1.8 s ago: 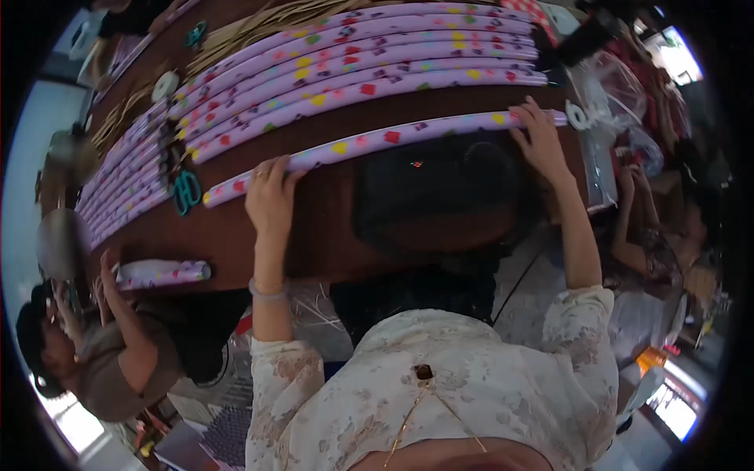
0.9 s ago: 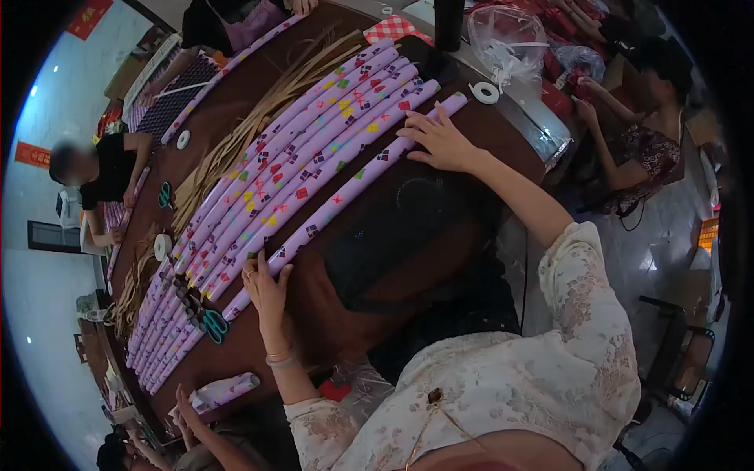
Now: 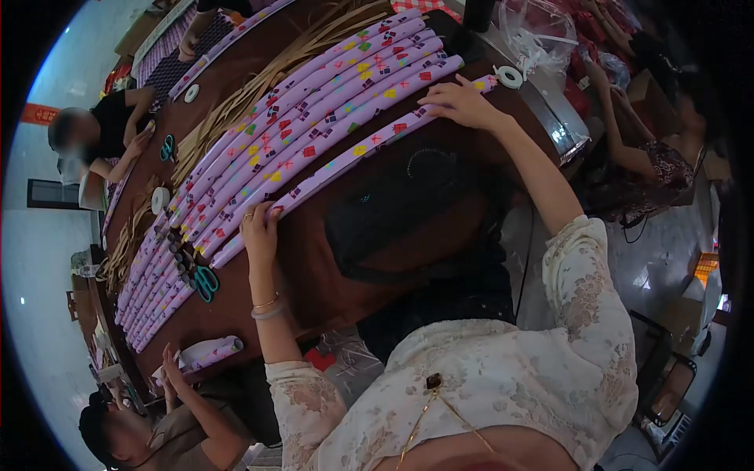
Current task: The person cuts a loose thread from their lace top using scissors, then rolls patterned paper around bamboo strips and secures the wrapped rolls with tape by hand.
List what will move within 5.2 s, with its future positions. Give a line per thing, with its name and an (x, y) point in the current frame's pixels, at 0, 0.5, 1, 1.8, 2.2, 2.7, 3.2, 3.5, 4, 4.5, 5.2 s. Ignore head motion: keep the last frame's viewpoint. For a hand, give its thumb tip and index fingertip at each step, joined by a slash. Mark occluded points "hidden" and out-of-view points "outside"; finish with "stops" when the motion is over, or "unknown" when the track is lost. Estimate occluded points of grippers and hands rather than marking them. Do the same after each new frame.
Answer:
purple patterned paper-wrapped roll: (339, 164) (343, 162) (336, 164) (326, 170) (321, 176) (320, 178) (316, 181) (311, 185) (312, 185) (307, 188) (306, 194)
right hand: (432, 114)/(424, 103) (497, 80)/(491, 69) (452, 127)/(440, 99) (447, 119)/(432, 93) (429, 133)/(397, 124) (410, 132)/(379, 137) (392, 147)/(359, 149) (370, 163)/(329, 157) (370, 161)/(342, 174) (343, 180)/(309, 184) (327, 194)/(299, 208)

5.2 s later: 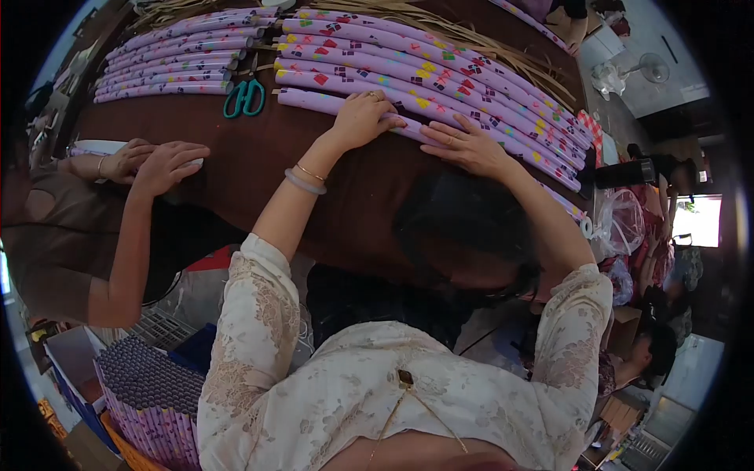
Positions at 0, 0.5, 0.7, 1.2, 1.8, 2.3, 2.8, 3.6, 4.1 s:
purple patterned paper-wrapped roll: (438, 141) (438, 138) (440, 138) (445, 143) (449, 148) (442, 143) (443, 143) (441, 121) (447, 117)
left hand: (403, 125)/(391, 114) (395, 120)/(391, 114) (393, 119)/(391, 114) (395, 119)/(396, 116) (464, 171)/(488, 152) (346, 129)/(343, 91) (323, 140)/(301, 115) (323, 137)/(306, 117) (327, 138)/(322, 120)
right hand: (446, 158)/(423, 143) (434, 152)/(408, 138) (428, 150)/(401, 136) (516, 163)/(515, 144) (530, 193)/(535, 174) (530, 191)/(536, 173) (529, 193)/(536, 170) (542, 134)/(553, 118) (558, 257)/(561, 246)

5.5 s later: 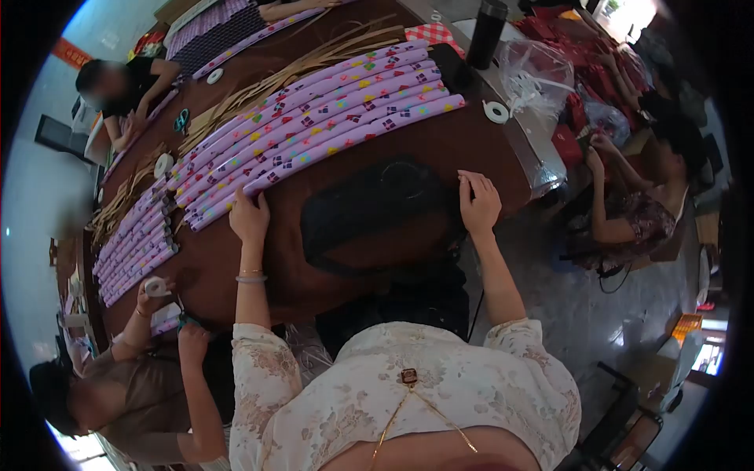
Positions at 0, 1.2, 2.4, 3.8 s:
curled purple patterned paper sheet: hidden hidden outside (187, 429)
left hand: (260, 194)/(242, 185) (257, 192)/(241, 184) outside (252, 340)/(246, 338)
right hand: (464, 179)/(461, 173) (418, 177)/(411, 169) (260, 293)/(257, 291) (260, 270)/(250, 261)

